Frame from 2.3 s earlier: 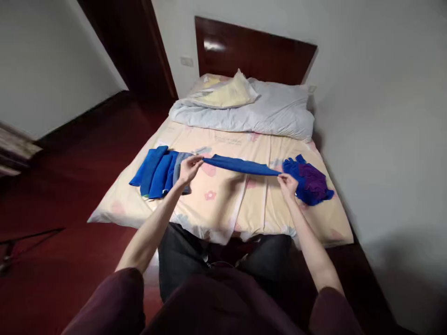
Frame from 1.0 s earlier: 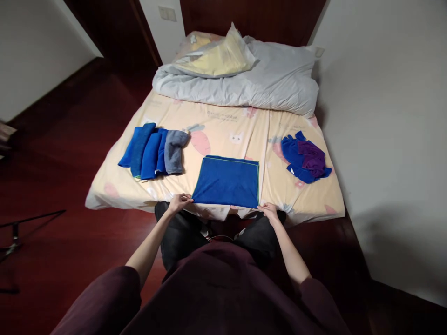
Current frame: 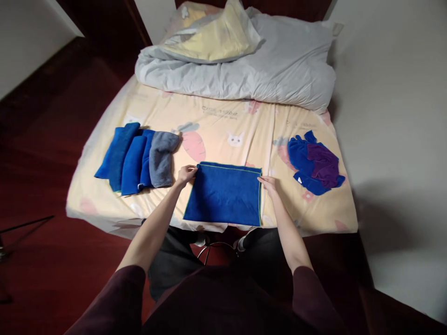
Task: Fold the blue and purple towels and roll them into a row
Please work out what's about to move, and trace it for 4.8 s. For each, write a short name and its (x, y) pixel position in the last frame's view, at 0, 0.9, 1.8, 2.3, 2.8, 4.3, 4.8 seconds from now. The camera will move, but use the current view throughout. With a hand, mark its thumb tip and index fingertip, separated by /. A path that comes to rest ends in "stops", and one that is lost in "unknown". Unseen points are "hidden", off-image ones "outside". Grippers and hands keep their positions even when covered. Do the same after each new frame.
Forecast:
right hand: (255, 176)/(259, 178) (259, 167)/(262, 171) unknown

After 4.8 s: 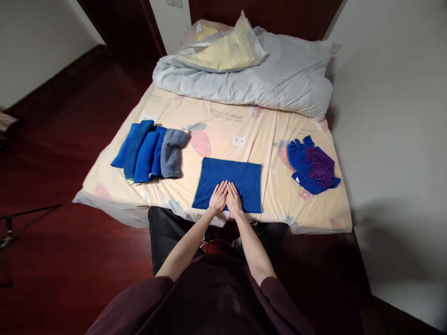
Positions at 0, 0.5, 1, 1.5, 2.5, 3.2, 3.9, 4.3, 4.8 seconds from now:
left hand: (229, 196)/(232, 183) (212, 193)/(208, 180) (228, 189)/(228, 178) (214, 169)/(209, 160) (214, 168)/(210, 158) (212, 194)/(209, 182) (196, 206)/(195, 203) (195, 202)/(194, 206) (192, 204)/(189, 200)
right hand: (229, 193)/(226, 183) (245, 194)/(250, 185) (247, 195)/(248, 185) (246, 193)/(251, 183) (250, 168)/(254, 161) (247, 193)/(253, 184) (261, 210)/(262, 207) (257, 213)/(261, 204) (255, 218)/(257, 210)

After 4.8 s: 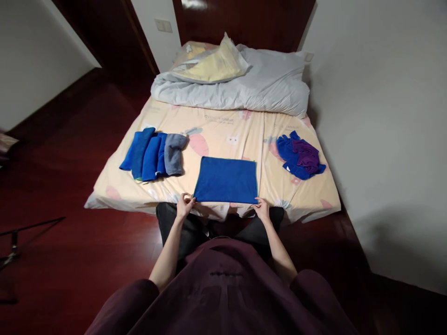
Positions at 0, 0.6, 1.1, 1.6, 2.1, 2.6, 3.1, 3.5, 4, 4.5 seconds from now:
left hand: (196, 198)/(192, 195) (199, 195)/(199, 193) (198, 189)/(197, 189) (196, 188)/(196, 191) (197, 188)/(195, 192) (198, 189)/(199, 186) (202, 197)/(209, 189) (202, 192)/(208, 189) (200, 193)/(206, 190) (200, 189)/(199, 187)
right hand: (254, 204)/(254, 198) (256, 198)/(255, 196) (257, 191)/(258, 191) (256, 191)/(256, 192) (256, 190)/(256, 191) (254, 189)/(253, 185) (252, 198)/(247, 190) (255, 193)/(248, 187) (254, 194)/(247, 192) (253, 191)/(252, 189)

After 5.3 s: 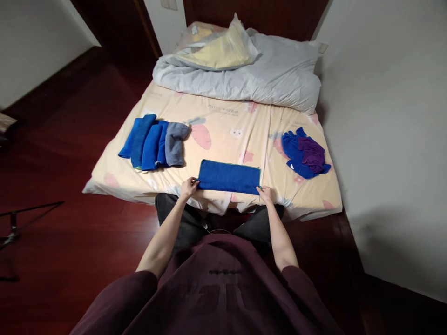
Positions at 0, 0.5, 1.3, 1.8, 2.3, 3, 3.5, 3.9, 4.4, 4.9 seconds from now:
left hand: (199, 181)/(198, 181) (199, 182)/(198, 181) (203, 186)/(204, 182) (205, 193)/(211, 184) (201, 189)/(210, 184) (200, 185)/(200, 183) (199, 180)/(197, 183) (198, 180)/(198, 182) (199, 179)/(198, 183) (200, 181)/(201, 178)

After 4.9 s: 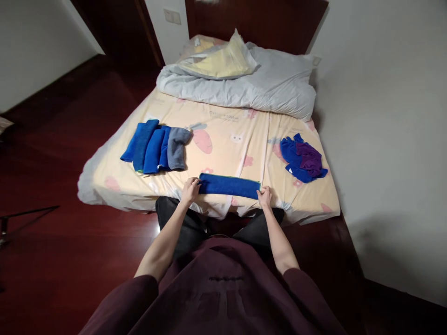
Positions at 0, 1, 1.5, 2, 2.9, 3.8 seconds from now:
left hand: (202, 184)/(203, 181) (204, 192)/(212, 186) (201, 187)/(201, 183) (198, 181)/(198, 182) (199, 184)/(198, 185) unknown
right hand: (259, 189)/(260, 189) (256, 196)/(250, 189) (257, 192)/(257, 190) (258, 189)/(260, 188) (257, 193)/(260, 191) (249, 199)/(249, 189)

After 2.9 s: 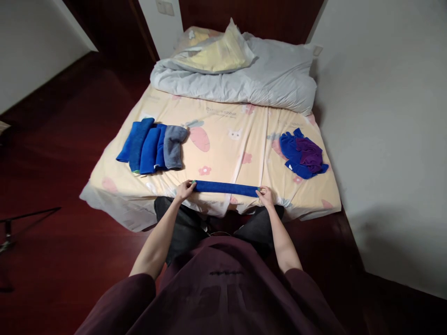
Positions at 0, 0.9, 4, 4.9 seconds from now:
blue towel with green trim: (226, 188) (225, 186) (157, 143) (162, 153)
right hand: (256, 190)/(259, 188) (248, 197)/(248, 187) unknown

